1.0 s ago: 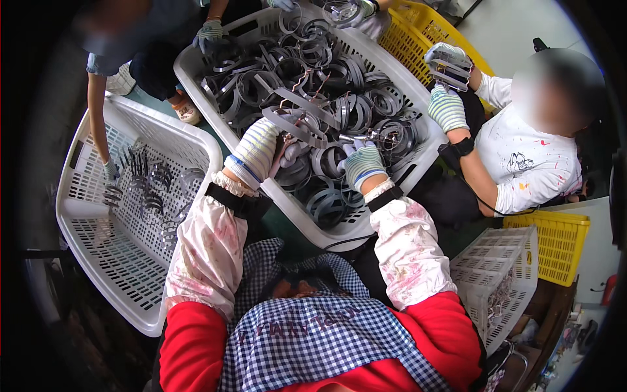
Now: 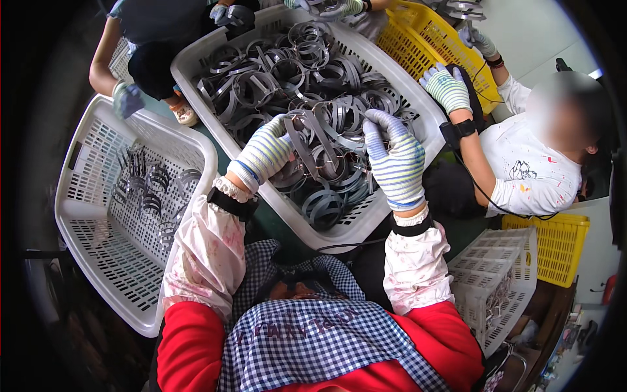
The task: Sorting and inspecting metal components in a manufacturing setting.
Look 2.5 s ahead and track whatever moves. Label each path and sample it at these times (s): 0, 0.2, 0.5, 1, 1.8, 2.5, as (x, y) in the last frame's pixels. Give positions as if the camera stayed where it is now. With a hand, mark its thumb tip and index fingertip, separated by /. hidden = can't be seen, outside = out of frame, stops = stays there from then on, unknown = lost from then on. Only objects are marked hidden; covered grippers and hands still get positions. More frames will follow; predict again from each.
metal clamp assembly with three curved gray bands: (315, 140) (315, 136) (312, 140) (267, 111) (155, 188) hidden
left hand: (299, 135)/(302, 126) (297, 136)/(304, 126) (298, 133)/(303, 128) (240, 115)/(249, 109) (161, 197)/(156, 200) (155, 165)/(142, 146)
right hand: (370, 126)/(371, 116) (356, 141)/(363, 127) (344, 149)/(350, 134) (376, 132)/(377, 118) (377, 125)/(378, 112) (379, 152)/(376, 154)

